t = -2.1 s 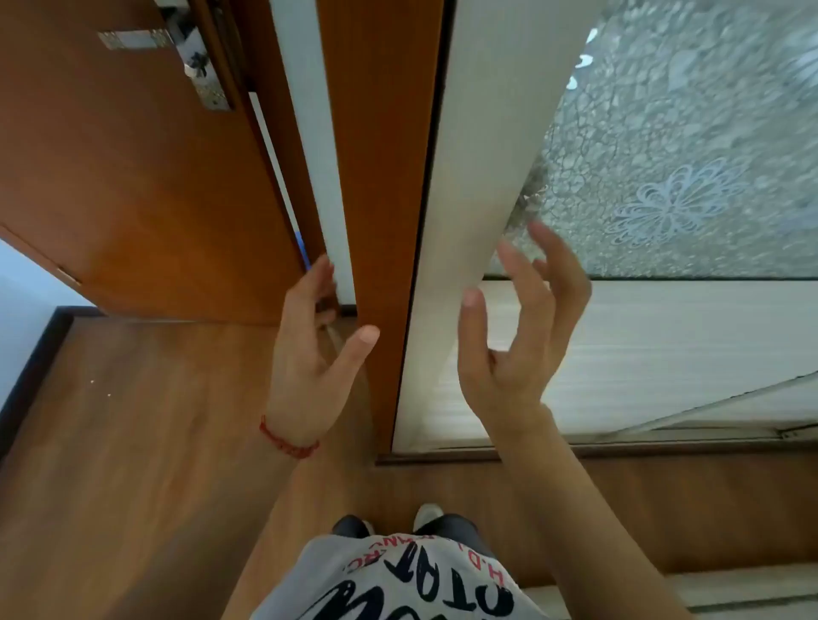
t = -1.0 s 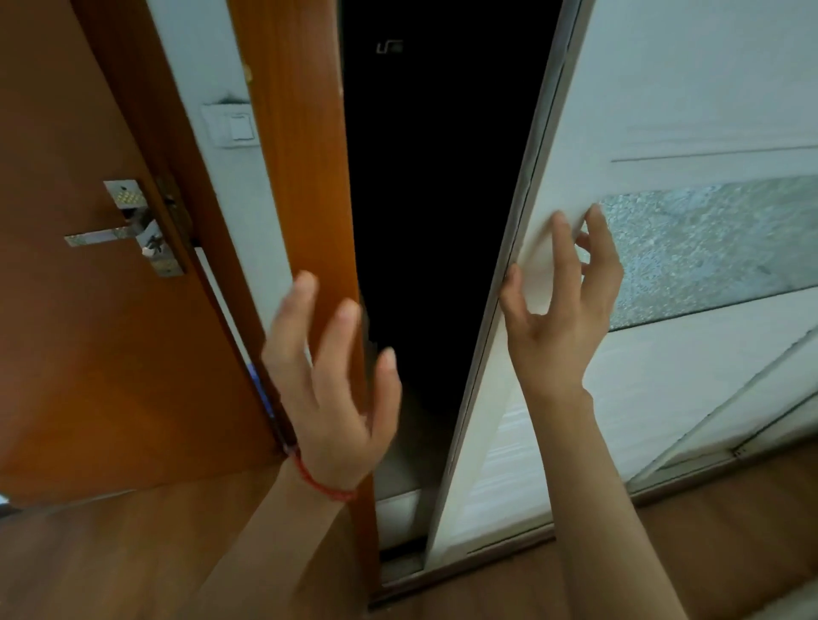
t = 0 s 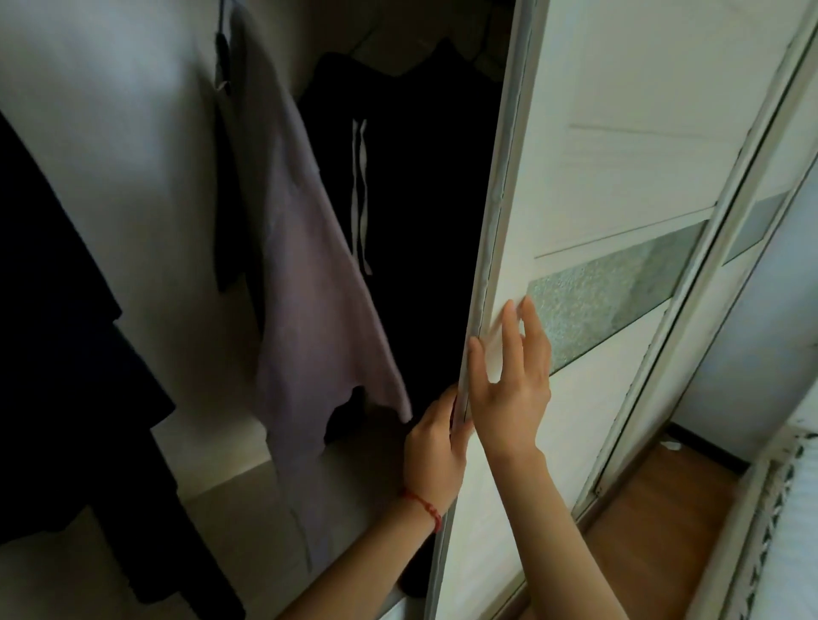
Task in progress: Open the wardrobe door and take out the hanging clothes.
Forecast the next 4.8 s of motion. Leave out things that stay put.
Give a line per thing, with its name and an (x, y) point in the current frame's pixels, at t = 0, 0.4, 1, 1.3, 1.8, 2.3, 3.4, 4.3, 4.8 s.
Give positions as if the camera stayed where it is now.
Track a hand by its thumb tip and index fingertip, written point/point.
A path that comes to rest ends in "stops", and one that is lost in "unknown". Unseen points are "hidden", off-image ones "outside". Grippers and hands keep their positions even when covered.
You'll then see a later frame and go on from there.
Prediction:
white sliding wardrobe door: (594, 294) (665, 256) (699, 201) (705, 189) outside stops
black drawstring pants on purple hanger: (396, 243) (396, 243) (417, 251) (415, 254) (408, 254) (391, 234) (444, 349) hidden hidden
navy printed shorts on purple hanger: (479, 217) (479, 217) (479, 217) (479, 217) (534, 226) (506, 222) (562, 369) hidden hidden
left hand: (486, 409)/(466, 382) (497, 268)/(484, 253) (465, 57)/(433, 50) (467, 37)/(435, 53) (449, 43)/(422, 38) (402, 16)/(394, 20) (480, 194)/(487, 185) unknown
right hand: (477, 333)/(508, 303) (548, 302)/(568, 279) (581, 290)/(597, 268) (588, 289)/(605, 263) (532, 83)/(542, 51) (499, 66)/(502, 69) (589, 264)/(591, 294) unknown

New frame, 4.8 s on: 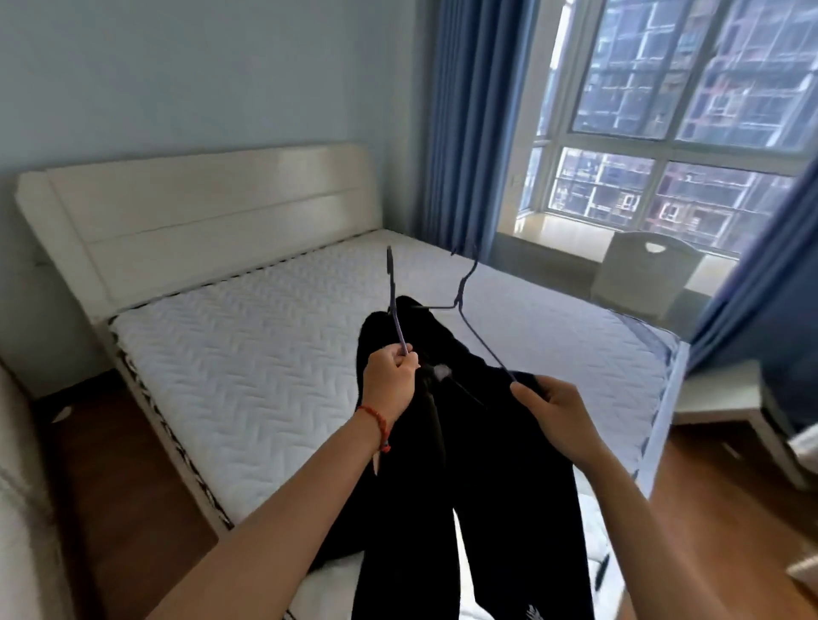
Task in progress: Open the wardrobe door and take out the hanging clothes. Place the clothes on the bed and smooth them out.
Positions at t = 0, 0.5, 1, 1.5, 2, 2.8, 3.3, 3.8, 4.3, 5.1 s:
black drawstring pants on purple hanger: (396, 499) (388, 562) (321, 529) stops
navy printed shorts on purple hanger: (518, 499) (495, 588) (447, 483) stops
left hand: (409, 350)/(411, 346) (411, 469)/(404, 462) outside unknown
right hand: (510, 386)/(504, 394) (478, 499)/(482, 493) (197, 525)/(203, 512) unknown

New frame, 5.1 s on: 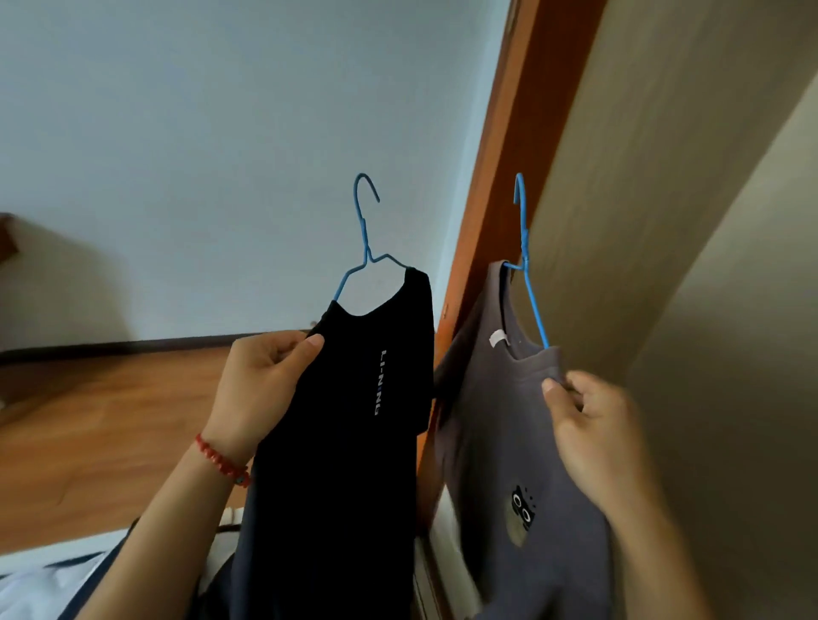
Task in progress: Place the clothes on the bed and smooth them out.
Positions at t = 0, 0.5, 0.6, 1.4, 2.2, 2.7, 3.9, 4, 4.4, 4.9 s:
gray-purple cat T-shirt on blue hanger: (524, 473) (444, 542) (431, 550) (329, 463) (302, 351) (273, 300) (7, 321) outside outside outside
black Li-Ning T-shirt on blue hanger: (339, 460) outside outside outside (278, 390) hidden hidden hidden hidden hidden
left hand: (317, 329)/(323, 356) (176, 481)/(207, 507) (95, 533)/(130, 550) outside (190, 251)/(176, 231) (146, 210)/(146, 211) outside outside outside outside
right hand: (544, 378)/(570, 418) (481, 436)/(519, 488) (463, 443)/(494, 491) (314, 368)/(329, 386) (316, 260)/(329, 277) (288, 213)/(292, 217) outside outside outside outside

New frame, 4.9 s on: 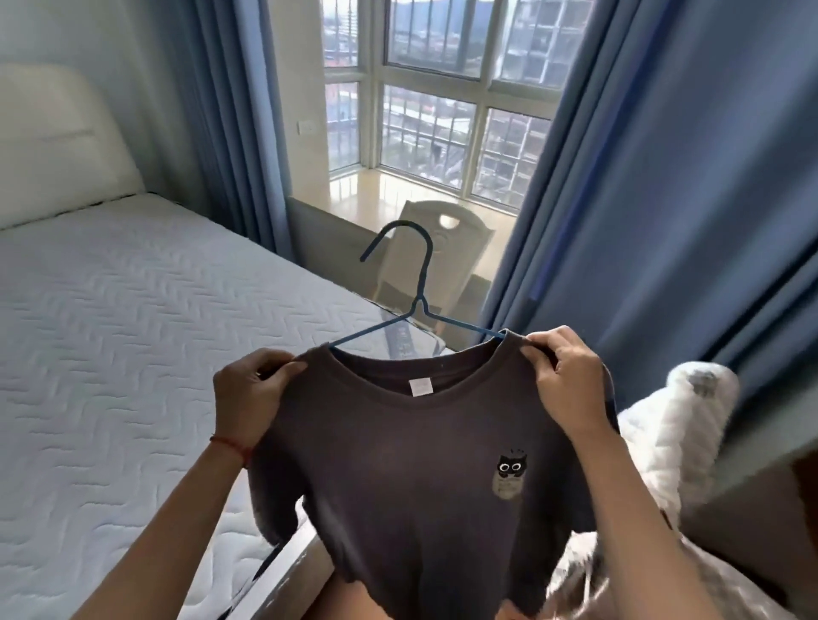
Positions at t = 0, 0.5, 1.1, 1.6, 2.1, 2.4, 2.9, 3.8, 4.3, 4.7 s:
gray-purple cat T-shirt on blue hanger: (428, 486) (391, 316) (368, 252) (344, 289) (339, 334) (335, 347) (335, 347) (335, 349) (330, 338) (329, 337)
left hand: (304, 361)/(301, 360) (318, 263)/(315, 264) (286, 205)/(282, 207) (266, 263)/(263, 267) (324, 331)/(316, 344) (336, 347)/(326, 359) (337, 352)/(323, 358) (254, 373)/(241, 380) (281, 335)/(271, 348) (266, 340)/(254, 348)
right hand: (525, 345)/(522, 340) (450, 230)/(449, 230) (377, 187)/(375, 188) (338, 238)/(337, 241) (373, 287)/(373, 290) (378, 298)/(379, 303) (383, 290)/(383, 286) (332, 332)/(328, 327) stops

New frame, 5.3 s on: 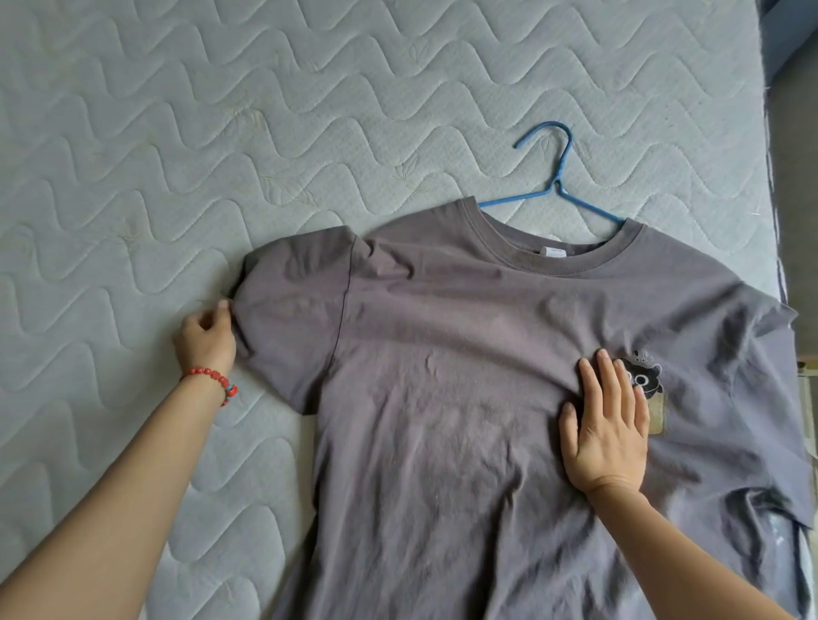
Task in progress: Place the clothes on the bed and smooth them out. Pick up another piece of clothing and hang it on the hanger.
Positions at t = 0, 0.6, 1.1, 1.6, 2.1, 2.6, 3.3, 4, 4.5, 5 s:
gray-purple cat T-shirt on blue hanger: (524, 415) (527, 420) (528, 423) (523, 418) (517, 416) (513, 465) (510, 514) (495, 477) stops
left hand: (214, 299)/(226, 322) (196, 351)/(206, 363) (272, 380)/(261, 365) (289, 314)/(276, 299) (360, 212)/(348, 204) (419, 513)/(407, 460) (306, 598)/outside outside outside outside
right hand: (568, 399)/(585, 360) (568, 401)/(586, 362) (566, 401)/(586, 361) (566, 400)/(585, 361) (567, 399)/(584, 359) (573, 496)/(586, 450) outside outside outside outside

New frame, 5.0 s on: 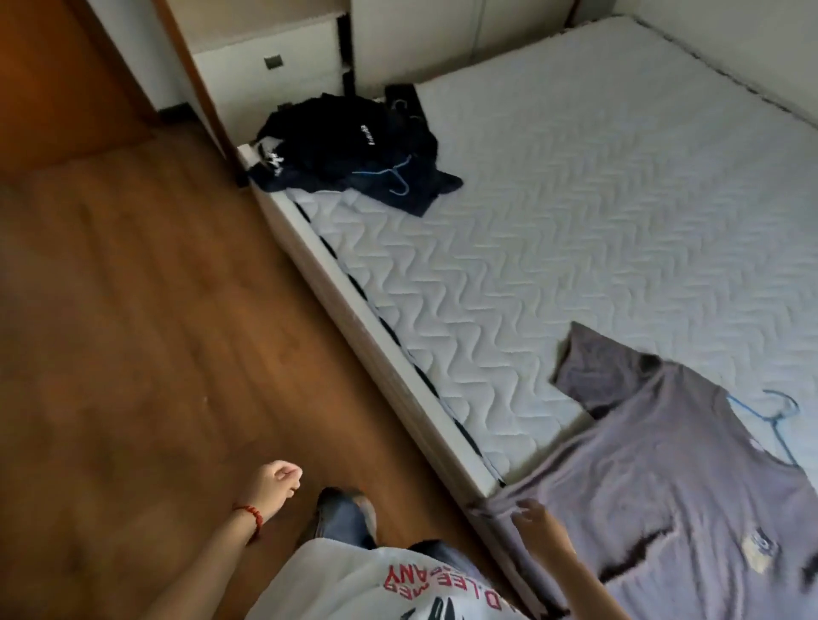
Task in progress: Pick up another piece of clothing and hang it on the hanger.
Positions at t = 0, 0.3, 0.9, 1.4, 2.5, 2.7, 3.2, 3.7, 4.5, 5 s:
black Li-Ning T-shirt on blue hanger: (335, 138) (335, 138) (335, 138) (335, 138) (343, 157) (345, 148) (344, 98) (335, 67) (368, 77) (373, 82)
left hand: (300, 474)/(301, 482) (270, 406)/(274, 410) (207, 272)/(212, 276) (226, 140)/(227, 142) (412, 134)/(417, 142) (406, 108)/(408, 117) (393, 22)/(394, 30) outside (391, 37)/(402, 43) (407, 54)/(409, 69)
right hand: (517, 516)/(517, 505) (465, 434)/(468, 429) (366, 239)/(369, 245) (346, 184)/(349, 193) (350, 171)/(346, 170) (357, 161)/(352, 157) (391, 90)/(386, 87) (409, 1)/(409, 6) outside outside

